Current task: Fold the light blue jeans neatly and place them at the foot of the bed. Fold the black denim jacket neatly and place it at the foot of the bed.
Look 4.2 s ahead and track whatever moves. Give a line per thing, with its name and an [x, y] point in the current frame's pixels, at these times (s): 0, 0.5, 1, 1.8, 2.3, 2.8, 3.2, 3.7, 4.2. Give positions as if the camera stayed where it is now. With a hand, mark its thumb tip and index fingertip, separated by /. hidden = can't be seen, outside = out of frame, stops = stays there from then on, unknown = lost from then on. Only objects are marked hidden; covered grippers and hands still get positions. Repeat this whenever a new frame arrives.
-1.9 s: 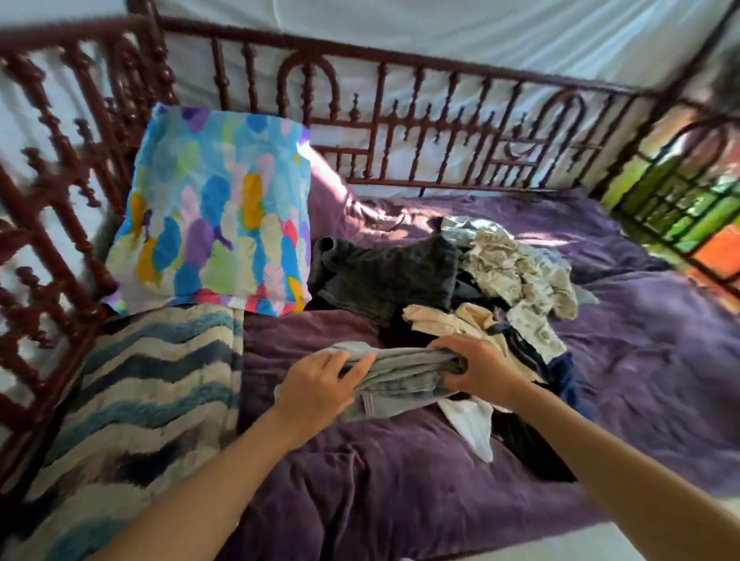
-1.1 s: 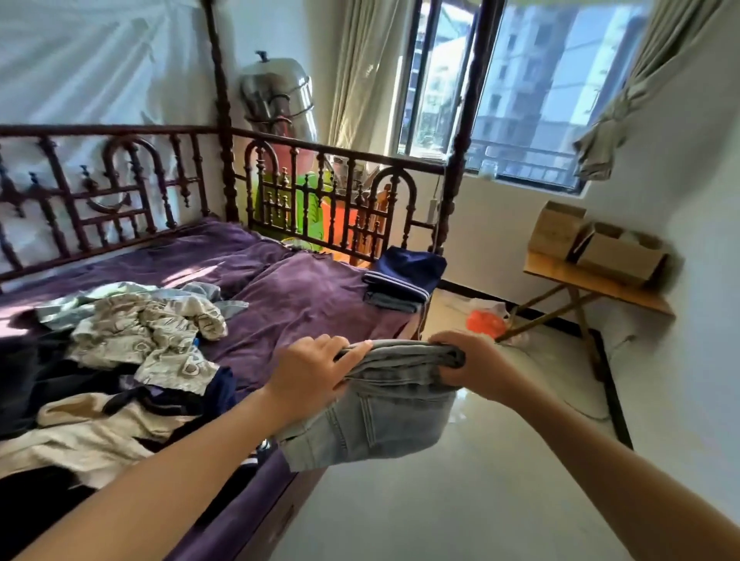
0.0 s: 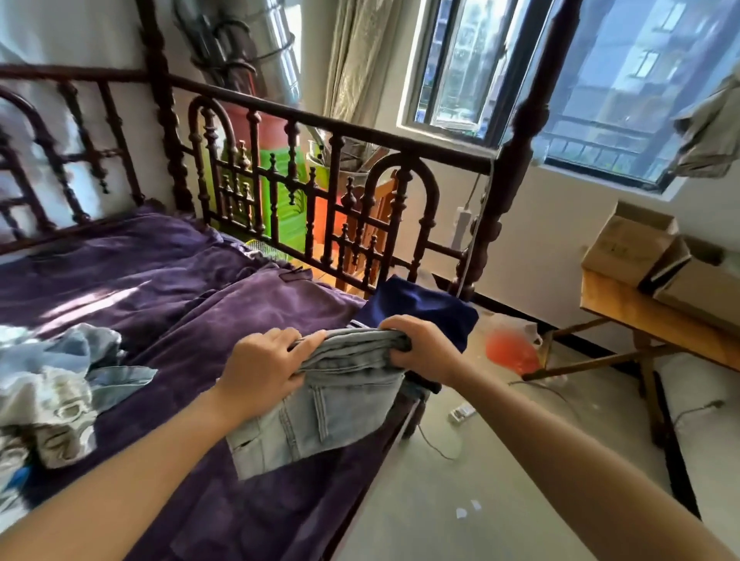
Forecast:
light blue jeans: [330, 393] [423, 263] [433, 301] [459, 288] [459, 288] hidden hidden hidden hidden
left hand: [291, 380]/[321, 325] [433, 313]/[427, 273] [430, 349]/[420, 334] [367, 292]/[357, 296] [293, 409]/[207, 408] unknown
right hand: [388, 353]/[376, 331] [455, 268]/[434, 260] [448, 325]/[434, 322] [399, 284]/[384, 271] [335, 351]/[300, 319] outside unknown

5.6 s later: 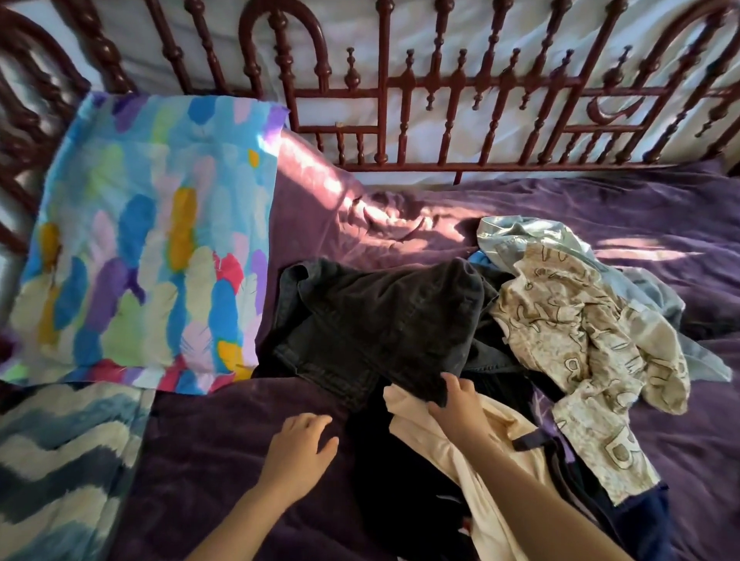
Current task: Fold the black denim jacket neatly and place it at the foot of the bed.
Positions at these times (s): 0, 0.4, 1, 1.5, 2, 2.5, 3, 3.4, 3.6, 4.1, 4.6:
black denim jacket: [382, 324] [382, 324] [433, 336] [427, 447] [412, 476] [375, 468] [417, 458] [415, 458] [406, 463] [408, 441] [287, 507]
left hand: [341, 428]/[334, 406] [327, 425]/[320, 413] [385, 419]/[345, 336] [464, 520]/[323, 284] [337, 448]/[317, 477] [188, 498]/[176, 470] outside/[412, 501] outside/[407, 557] [383, 526]/[379, 515] outside [43, 551]/[17, 506]
right hand: [427, 401]/[442, 372] [433, 373]/[437, 354] [577, 285]/[574, 255] unknown

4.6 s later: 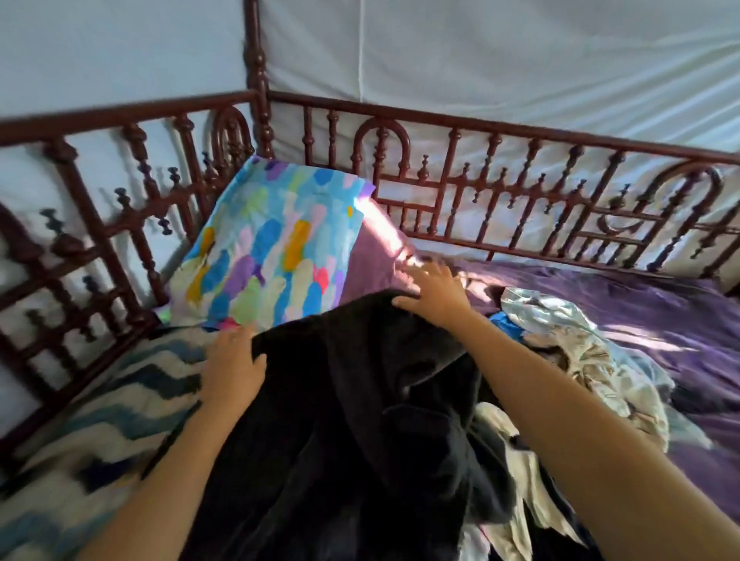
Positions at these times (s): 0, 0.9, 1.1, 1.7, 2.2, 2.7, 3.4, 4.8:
black denim jacket: [341, 434] [328, 440] [325, 445] [432, 373] [588, 303] [673, 314] [522, 373] [319, 458]
left hand: [259, 359]/[250, 335] [360, 458]/[360, 422] [365, 456]/[363, 416] [420, 371]/[412, 307] [480, 233]/[482, 244] [521, 157]/[507, 117] [403, 338]/[389, 372] [322, 435]/[311, 415]
right hand: [395, 293]/[404, 261] outside/[411, 535] [417, 509]/[420, 502] [576, 243]/[571, 255] outside outside [580, 150]/[582, 170] [466, 455]/[472, 438]

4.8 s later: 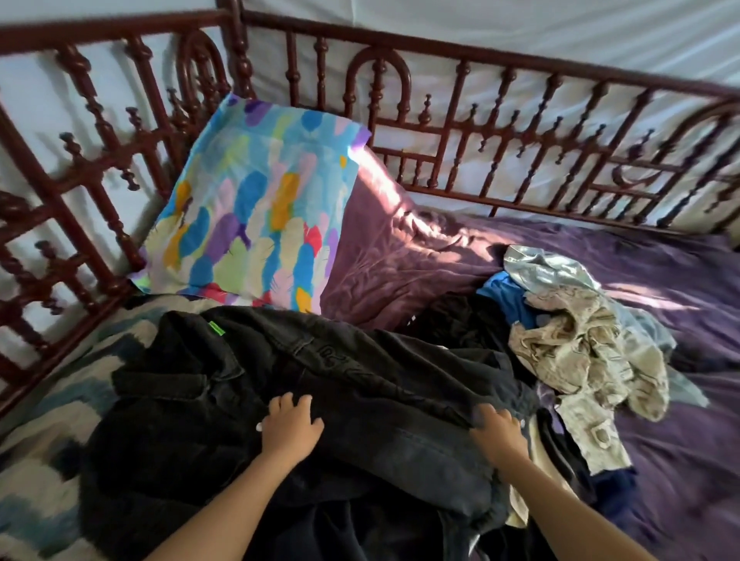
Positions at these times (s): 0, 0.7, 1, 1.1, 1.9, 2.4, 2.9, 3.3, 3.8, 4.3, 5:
black denim jacket: [318, 434] [330, 393] [331, 375] [325, 378] [329, 389] [391, 369] [318, 384] [304, 414] [322, 425] [329, 387] [297, 419]
left hand: [320, 412]/[307, 390] [320, 343]/[324, 312] [303, 283]/[296, 287] [289, 270]/[283, 273] [409, 379]/[405, 354] [444, 291]/[442, 279] [377, 464]/[364, 425] [339, 470]/[341, 451] [308, 412]/[319, 407] [245, 327]/[260, 324] [298, 485]/[299, 435]
right hand: [473, 429]/[478, 410] [496, 371]/[495, 363] [504, 250]/[527, 234] [484, 269]/[506, 251] [509, 380]/[507, 395] [548, 291]/[541, 285] [498, 453]/[518, 458] [462, 490]/[460, 491] [551, 361]/[547, 377] [501, 222]/[508, 232] [457, 507]/[456, 511]

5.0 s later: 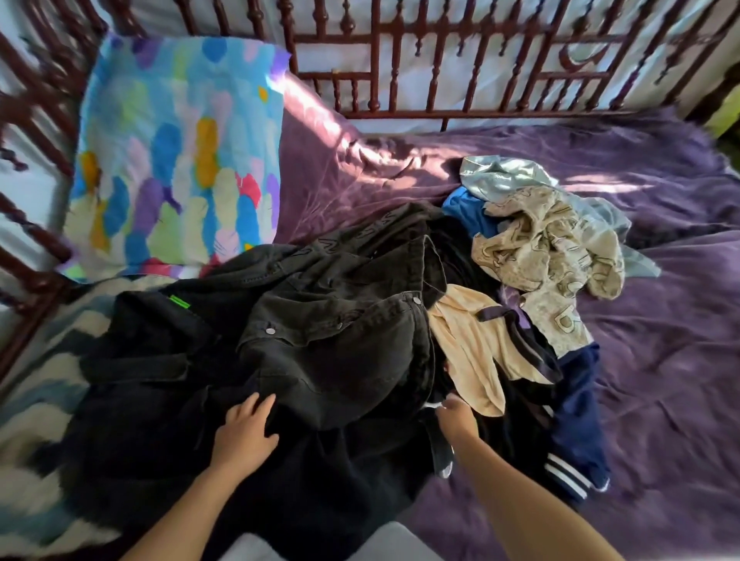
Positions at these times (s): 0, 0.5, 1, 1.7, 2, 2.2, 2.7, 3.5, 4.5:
black denim jacket: [266, 370] [270, 380] [263, 381] [258, 389] [271, 398] [284, 408] [290, 417] [301, 405] [318, 371]
left hand: [279, 428]/[271, 385] [268, 508]/[258, 468] [205, 533]/[206, 538] [238, 501]/[239, 471] [284, 474]/[274, 411] [268, 491]/[289, 452] [266, 502]/[286, 479] [354, 436]/[344, 413] [373, 393]/[363, 366]
right hand: [437, 413]/[435, 416] [402, 414]/[405, 418] [448, 516]/[439, 505] [418, 422]/[417, 429] [582, 455]/[576, 462] [540, 546]/[537, 551] [533, 524]/[541, 538] [505, 424]/[520, 426] [481, 264]/[479, 265]

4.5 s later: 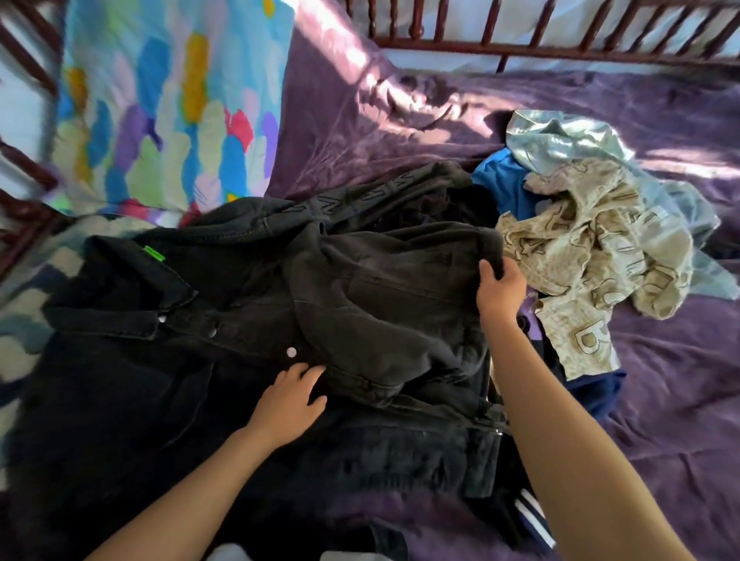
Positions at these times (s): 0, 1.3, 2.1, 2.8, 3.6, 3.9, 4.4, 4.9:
black denim jacket: [266, 359] [277, 359] [264, 374] [232, 316] [236, 295] [218, 296] [223, 334] [243, 326]
left hand: [327, 390]/[326, 356] [388, 385]/[400, 343] [213, 369]/[194, 330] [112, 240]/[110, 232] [168, 256]/[168, 251] [178, 263]/[165, 235] [176, 266]/[165, 238] [208, 290]/[179, 267]
right hand: [488, 259]/[487, 260] [445, 402]/[466, 368] [455, 310]/[470, 310] [284, 280]/[308, 269] [293, 214]/[295, 204] [261, 213]/[269, 217] [211, 313]/[230, 309] [305, 255]/[316, 258]

